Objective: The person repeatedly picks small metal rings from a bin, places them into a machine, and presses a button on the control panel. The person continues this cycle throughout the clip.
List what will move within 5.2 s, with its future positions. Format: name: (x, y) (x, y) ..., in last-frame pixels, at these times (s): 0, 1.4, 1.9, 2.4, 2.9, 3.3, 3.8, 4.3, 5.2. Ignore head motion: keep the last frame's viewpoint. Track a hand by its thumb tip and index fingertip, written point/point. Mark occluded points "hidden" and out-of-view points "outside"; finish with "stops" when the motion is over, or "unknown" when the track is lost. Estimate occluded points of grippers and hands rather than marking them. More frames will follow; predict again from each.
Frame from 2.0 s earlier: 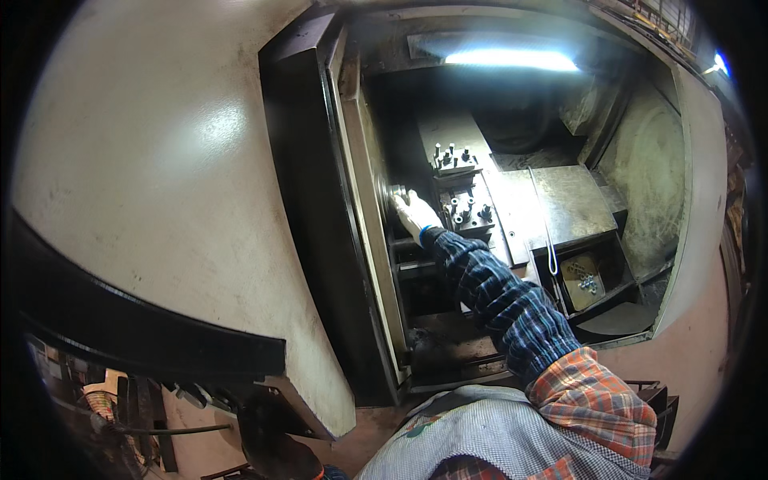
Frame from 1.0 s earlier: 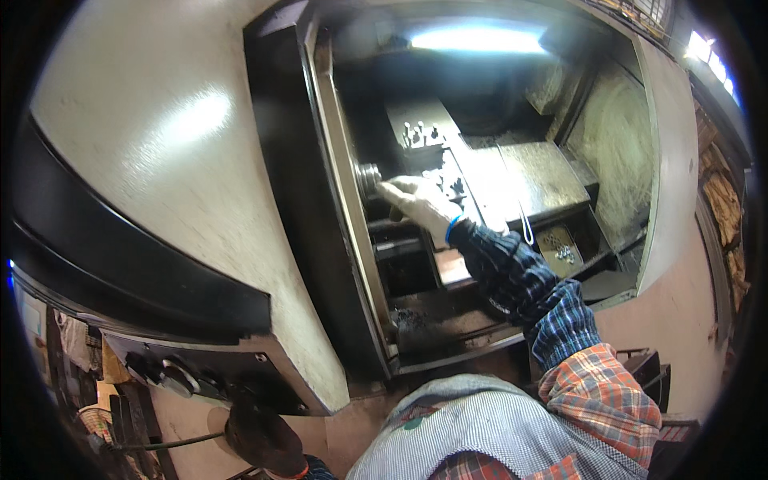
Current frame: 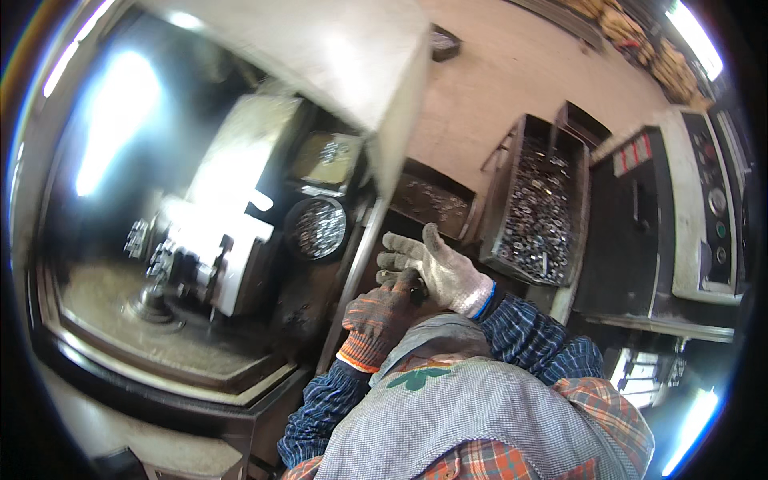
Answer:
small shiny metal ring: (418, 286) (563, 244) (580, 241) hidden hidden hidden hidden hidden hidden
short metal rod: hidden (570, 251) (576, 252) (553, 247) (549, 260) (555, 264) (563, 269) (572, 275) (572, 275)
left hand: (415, 303)/(407, 276) (565, 244)/(561, 250) (587, 243)/(581, 243) (534, 199)/(536, 209) (467, 188)/(465, 198) (542, 181)/(542, 200) (611, 223)/(609, 253) (688, 218)/(691, 206) (698, 230)/(703, 211)
right hand: (435, 225)/(385, 247) (580, 254)/(572, 251) (587, 256)/(580, 252) (563, 251)/(559, 249) (560, 256)/(556, 259) (589, 229)/(574, 223) (609, 264)/(619, 245) (670, 359)/(668, 344) (673, 361)/(669, 362)

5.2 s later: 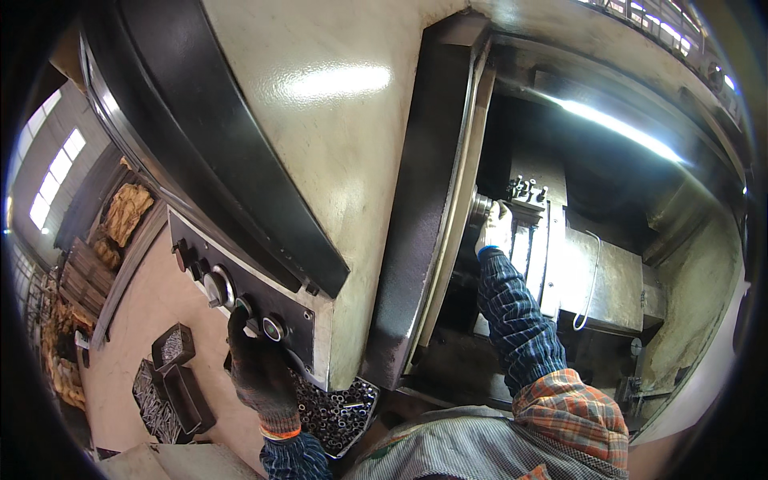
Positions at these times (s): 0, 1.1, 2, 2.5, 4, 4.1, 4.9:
left hand: (256, 338)/(238, 305) (259, 337)/(239, 307) (238, 347)/(238, 312) (295, 370)/(275, 338) outside outside unknown
right hand: (497, 203)/(499, 202) (494, 209)/(489, 211) (490, 215)/(490, 211) (494, 208)/(497, 207) (501, 229)/(479, 189) (413, 364)/(375, 311) unknown

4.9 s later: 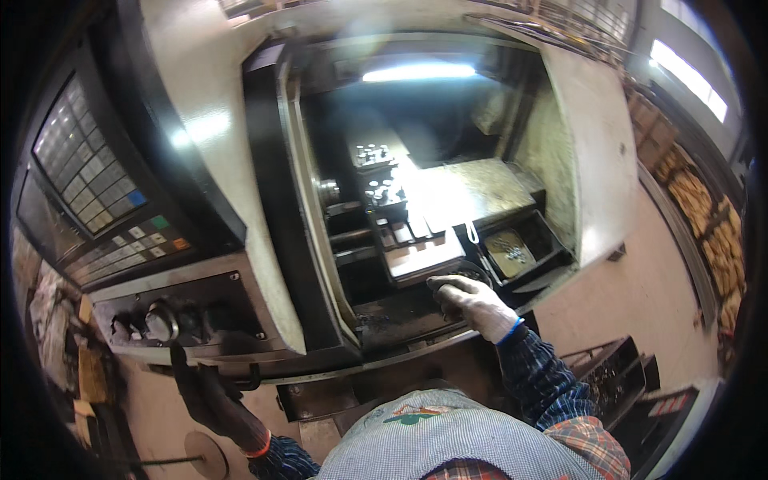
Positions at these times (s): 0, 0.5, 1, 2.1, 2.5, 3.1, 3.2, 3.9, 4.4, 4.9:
left hand: (202, 371)/(178, 347) (206, 357)/(184, 340) (202, 367)/(181, 356) (204, 356)/(181, 345) (195, 348)/(179, 340) (224, 363)/(201, 343) (221, 360)/(201, 341) (359, 354)/(356, 331) (559, 348)/(577, 364) (627, 433)/(631, 425)
right hand: (446, 288)/(435, 281) (352, 231)/(354, 223) (340, 187)/(343, 186) (327, 200)/(341, 195) (324, 197)/(341, 194) (330, 204)/(348, 203) (339, 231)/(346, 232) (505, 293)/(493, 289) (553, 403)/(570, 377) (614, 454)/(630, 444)

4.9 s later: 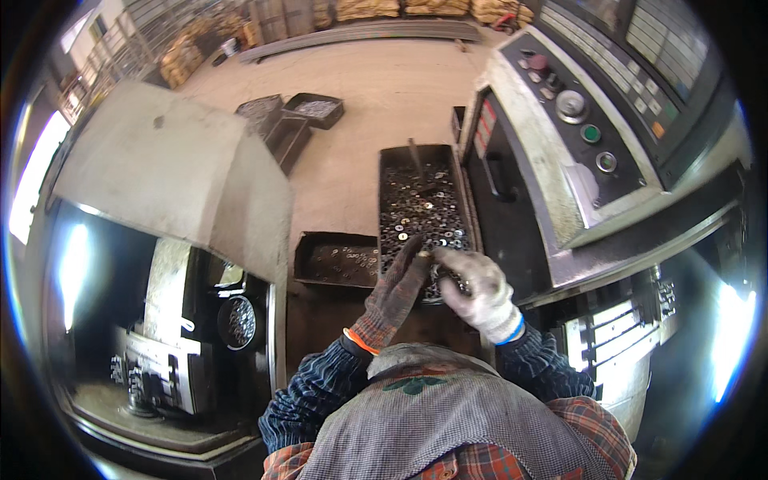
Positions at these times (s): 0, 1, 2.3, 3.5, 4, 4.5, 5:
left hand: (421, 259)/(424, 237) (556, 178)/(557, 158) (534, 144)/(539, 118) (540, 148)/(539, 118) (534, 147)/(530, 120) (543, 148)/(539, 124) (563, 206)/(582, 167)
right hand: (446, 283)/(444, 257) (646, 339)/(650, 329) (649, 283)/(648, 284) (649, 285)/(641, 285) (646, 280)/(647, 279) (646, 283)/(642, 282) (640, 285)/(635, 292)

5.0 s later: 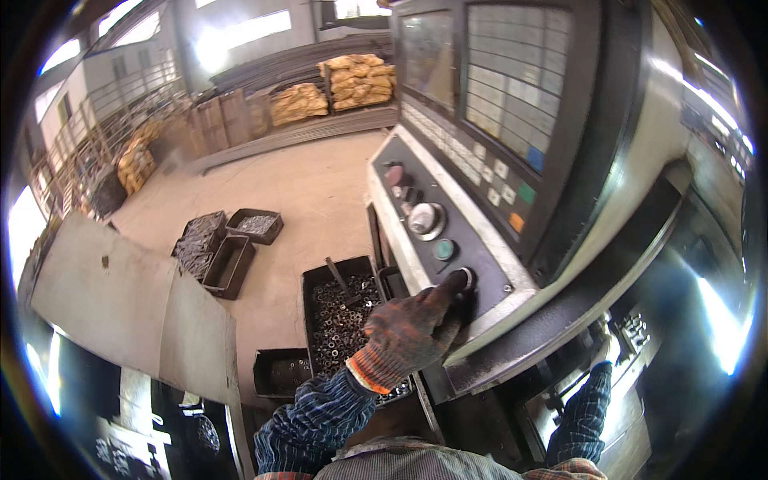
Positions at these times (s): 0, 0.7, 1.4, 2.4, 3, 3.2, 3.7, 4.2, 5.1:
left hand: (445, 319)/(456, 278) (210, 416)/(203, 396) unknown
right hand: (601, 326)/(599, 335) (593, 345)/(592, 316) (146, 479)/(141, 468) unknown

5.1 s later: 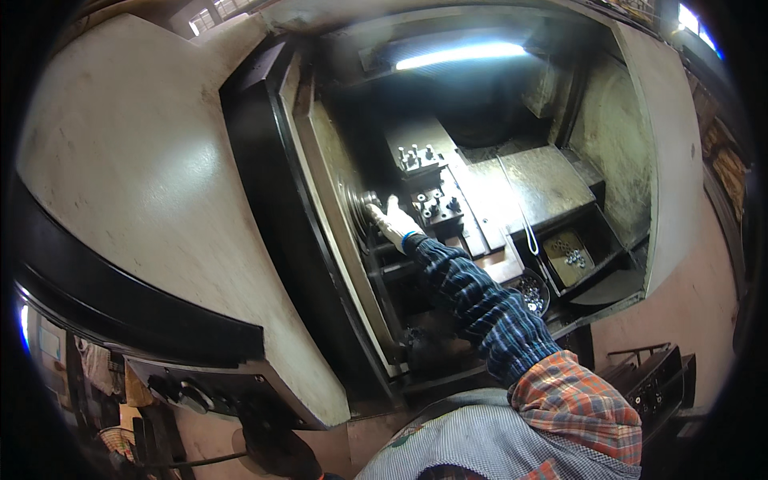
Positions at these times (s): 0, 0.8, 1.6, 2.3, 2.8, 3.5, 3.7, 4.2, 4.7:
left hand: (269, 420)/(247, 409) (251, 407)/(233, 387) (618, 403)/(615, 420) (612, 425)/(627, 405) (591, 422)/(602, 403) (625, 387)/(626, 389) (630, 378)/(631, 385) (655, 379)/(656, 386) unknown
right hand: (370, 207)/(396, 202) (603, 304)/(563, 289) (593, 451)/(603, 436) unknown

